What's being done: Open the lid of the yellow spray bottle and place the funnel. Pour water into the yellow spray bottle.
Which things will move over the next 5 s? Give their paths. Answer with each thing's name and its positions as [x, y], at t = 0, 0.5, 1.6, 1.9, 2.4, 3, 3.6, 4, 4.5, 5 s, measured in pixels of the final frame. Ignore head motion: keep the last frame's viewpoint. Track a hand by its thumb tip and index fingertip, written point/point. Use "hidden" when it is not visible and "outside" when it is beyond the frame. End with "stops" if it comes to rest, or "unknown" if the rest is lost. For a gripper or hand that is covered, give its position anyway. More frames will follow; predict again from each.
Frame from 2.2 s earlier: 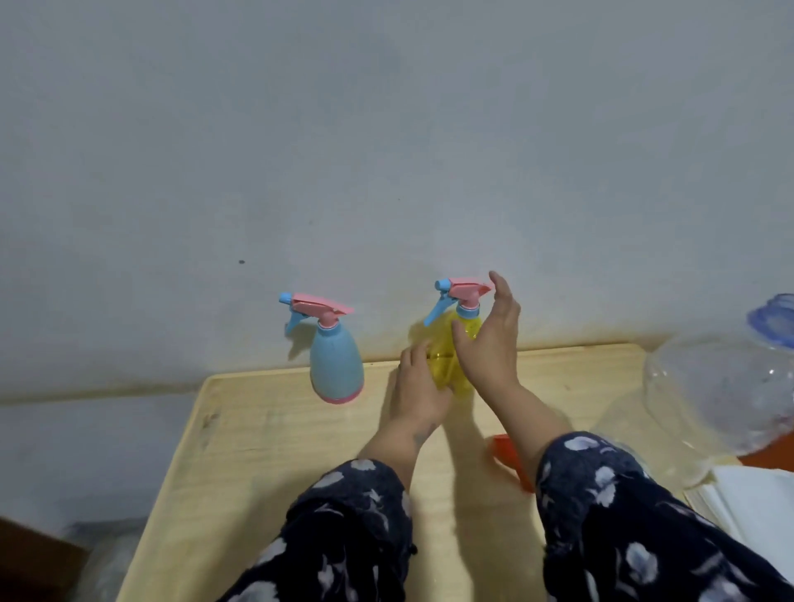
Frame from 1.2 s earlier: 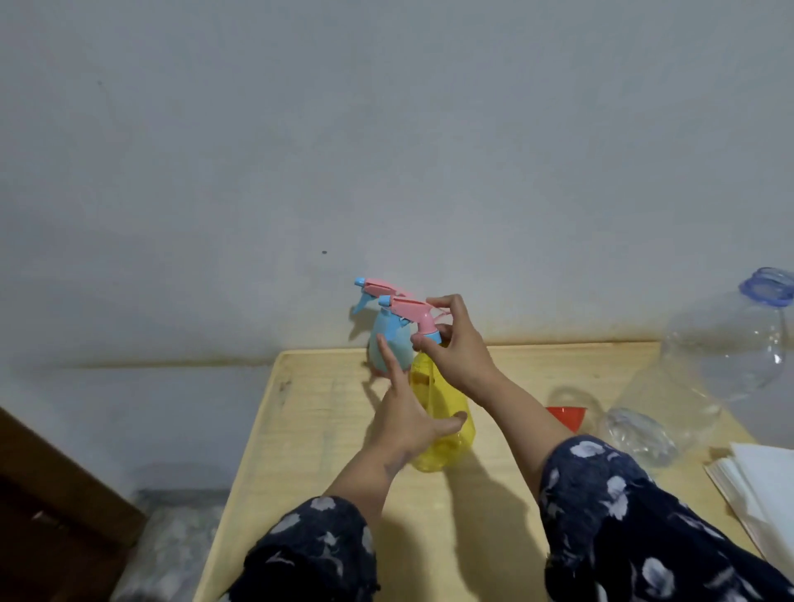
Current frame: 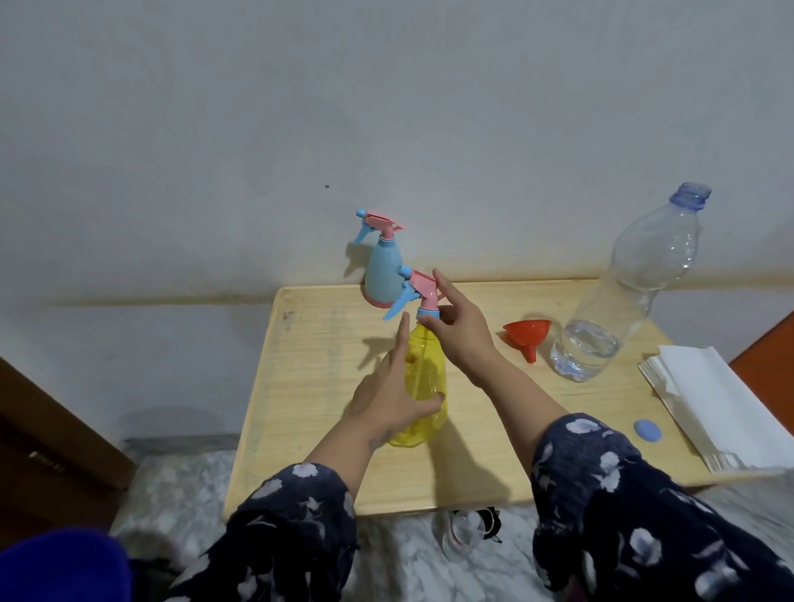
yellow spray bottle: [419, 387] [437, 377] [419, 330] [424, 317] [422, 318] [445, 344] [455, 374] [490, 351] [497, 347] [451, 343]
pink and blue spray nozzle: [422, 287] [460, 245] [468, 356] stops
red funnel: [527, 335] [527, 335] [527, 335] [518, 324] [504, 307] [473, 235] [483, 281] [507, 266] [497, 270] [445, 275]
clear plastic water bottle: [630, 288] [630, 288] [630, 288] [630, 288] [630, 288] [630, 288] [630, 288] [630, 288] [624, 289] [584, 281]
left hand: [445, 397]/[404, 312] [465, 389]/[429, 316] [442, 336]/[402, 269] [445, 327]/[406, 260] [446, 329]/[406, 265] [469, 355]/[435, 279] [481, 388]/[456, 307] [518, 371]/[482, 292] [525, 362]/[478, 297] [476, 357]/[422, 304]
right hand: [422, 315]/[436, 268] [457, 271]/[466, 231] [479, 358]/[481, 338] [508, 312]/[534, 288] [482, 300]/[520, 282] [463, 221]/[499, 205] [461, 275]/[514, 239] [608, 285]/[663, 259] [599, 281]/[695, 246] [570, 271]/[631, 201]

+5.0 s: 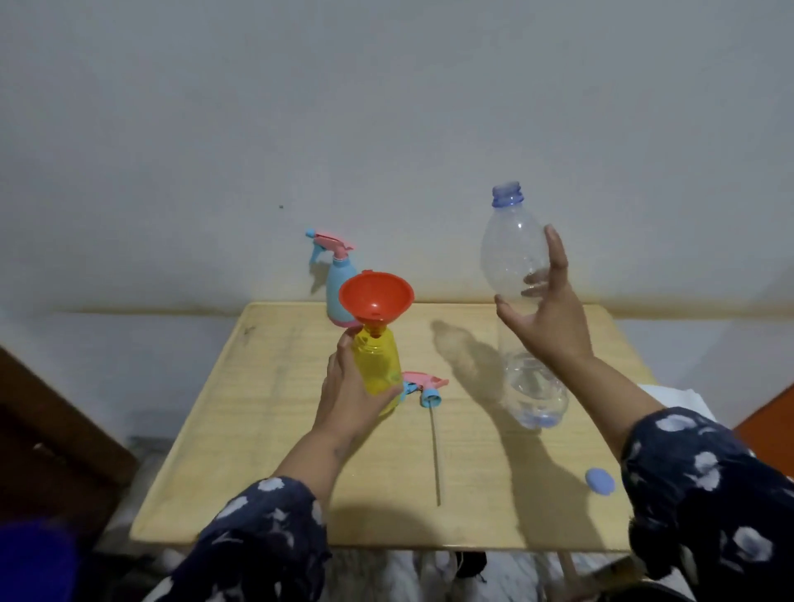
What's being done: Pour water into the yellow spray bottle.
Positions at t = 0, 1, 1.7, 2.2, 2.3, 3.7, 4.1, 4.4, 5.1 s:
yellow spray bottle: [377, 370] [327, 392] [343, 386] stops
red funnel: [376, 299] [330, 324] stops
clear plastic water bottle: [522, 310] [478, 406] [487, 411] [490, 395] [491, 393] [498, 363] [496, 378] [469, 408] [539, 312]
left hand: [402, 387]/[351, 328] [363, 360]/[296, 301] [353, 388]/[331, 346] [351, 386]/[328, 346] [351, 386]/[330, 346] [351, 387]/[331, 353] [351, 387]/[330, 355] [351, 386]/[327, 353] [350, 390]/[329, 348]
right hand: [498, 300]/[553, 227] [415, 402]/[390, 299] [428, 404]/[384, 306] [434, 396]/[379, 303] [436, 393]/[379, 302] [449, 369]/[384, 280] [449, 381]/[387, 289] [419, 397]/[404, 290] [515, 301]/[577, 256]

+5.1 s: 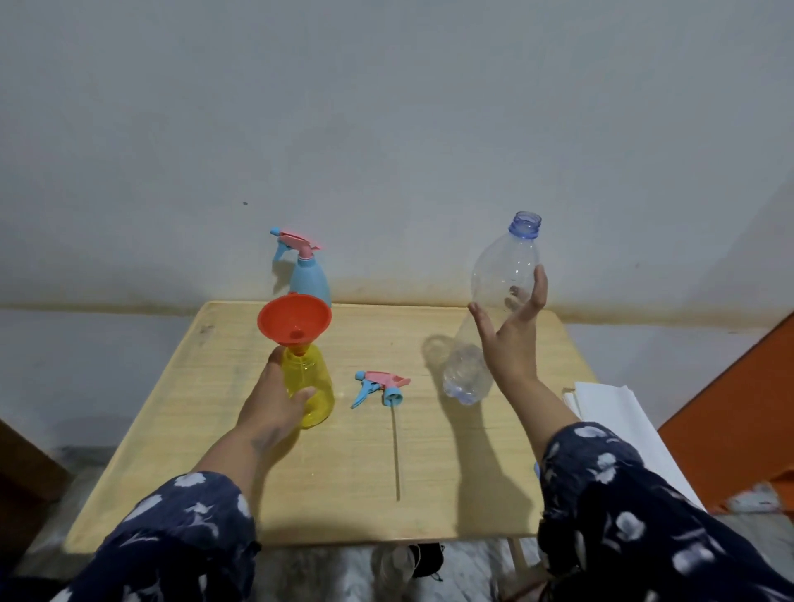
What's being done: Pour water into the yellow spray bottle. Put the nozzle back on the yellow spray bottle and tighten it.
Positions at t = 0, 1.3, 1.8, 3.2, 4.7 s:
yellow spray bottle: [305, 386] [305, 388] [304, 388] [307, 375] [264, 359]
pink and blue spray nozzle: [382, 382] [382, 382] [382, 382] [382, 382] [271, 217]
red funnel: [294, 320] [293, 319] [295, 313] [422, 338] [422, 338]
left hand: [311, 388]/[290, 347] [304, 391]/[295, 338] [306, 391]/[301, 342] [321, 398]/[298, 342] [284, 366]/[270, 305]
right hand: [472, 301]/[528, 261] [252, 337]/[316, 291] [251, 324]/[316, 285] [378, 324]/[395, 302] [262, 235]/[287, 204]

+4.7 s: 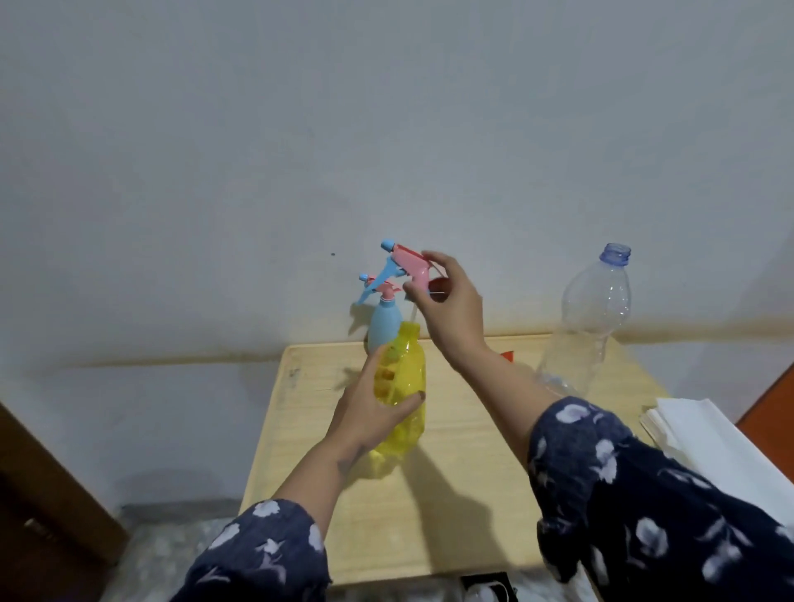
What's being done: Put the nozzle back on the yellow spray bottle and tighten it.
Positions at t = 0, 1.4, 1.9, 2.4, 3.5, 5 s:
yellow spray bottle: [401, 391] [404, 412] [403, 414] [410, 412] [407, 412] [395, 401]
pink and blue spray nozzle: [411, 266] [435, 291] [426, 287] [431, 299] [428, 301] [419, 301]
left hand: [425, 395]/[395, 342] [432, 417]/[407, 353] [433, 421]/[407, 355] [430, 413]/[410, 358] [431, 413]/[405, 352] [420, 401]/[384, 346]
right hand: [405, 281]/[421, 253] [421, 322]/[435, 290] [427, 336]/[409, 271] [419, 330]/[413, 274] [418, 334]/[401, 293] [399, 332]/[391, 276]

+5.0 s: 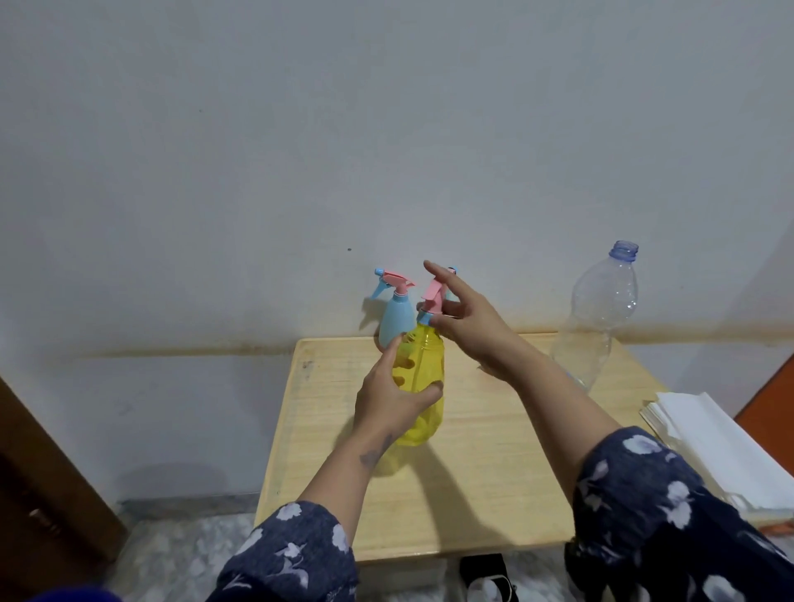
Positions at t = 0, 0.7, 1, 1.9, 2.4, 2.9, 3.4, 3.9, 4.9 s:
yellow spray bottle: [418, 385] [426, 386] [436, 381] outside outside outside [500, 466] [449, 378] [450, 320]
pink and blue spray nozzle: [435, 294] [439, 306] [457, 314] [692, 541] [620, 561] [520, 550] [496, 350] [457, 289] [451, 268]
left hand: [443, 383]/[406, 333] [444, 385]/[402, 342] [460, 395]/[411, 351] [463, 558]/[464, 545] [442, 574]/[441, 568] [401, 567]/[398, 556] [512, 442]/[473, 423] [475, 382]/[434, 350] [451, 341]/[435, 314]
right hand: [425, 318]/[418, 264] [426, 321]/[428, 273] [431, 315]/[473, 276] [663, 516]/[646, 508] [589, 535]/[573, 534] [494, 531]/[478, 527] [481, 337]/[468, 330] [440, 338]/[495, 283] [451, 309]/[462, 263]

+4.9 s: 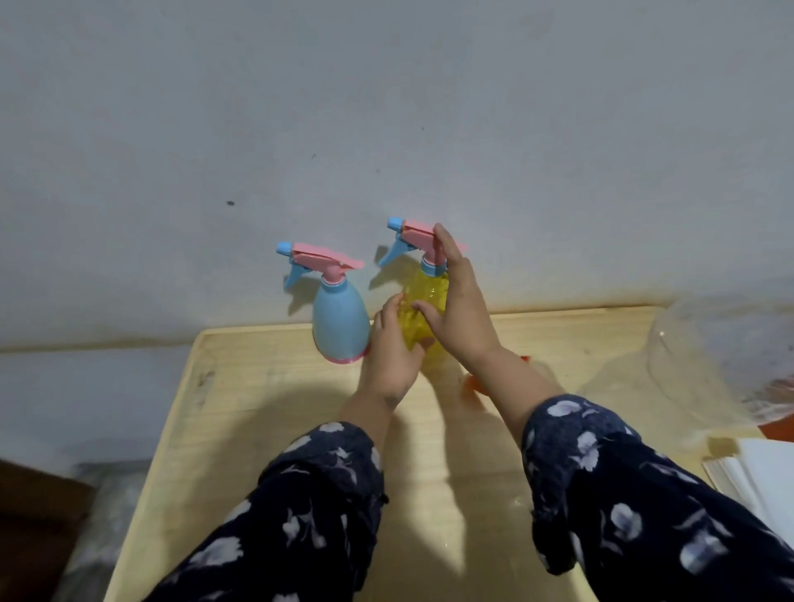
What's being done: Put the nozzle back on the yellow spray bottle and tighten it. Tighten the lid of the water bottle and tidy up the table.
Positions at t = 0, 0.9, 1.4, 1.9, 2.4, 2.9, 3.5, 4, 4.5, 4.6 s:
pink and blue spray nozzle: [419, 238] [434, 250] stops
clear plastic water bottle: [682, 379] [682, 379] [671, 391] [666, 376] [663, 380] [655, 381] [658, 385] [656, 387] [661, 389] [648, 387]
blue bottle cap: outside outside outside [729, 579] outside outside outside outside outside outside
left hand: [423, 341]/[401, 295] [519, 420]/[516, 372] outside/[695, 288] [779, 408]/[698, 300] [766, 403]/[697, 300] [748, 397]/[678, 297] [759, 401]/[690, 296] [765, 406]/[689, 296] [786, 411]/[692, 299] [767, 409]/[671, 300]
right hand: [421, 302]/[441, 226] [578, 530]/[547, 490] [718, 595]/[688, 553] [716, 578]/[687, 553] outside outside outside outside outside outside

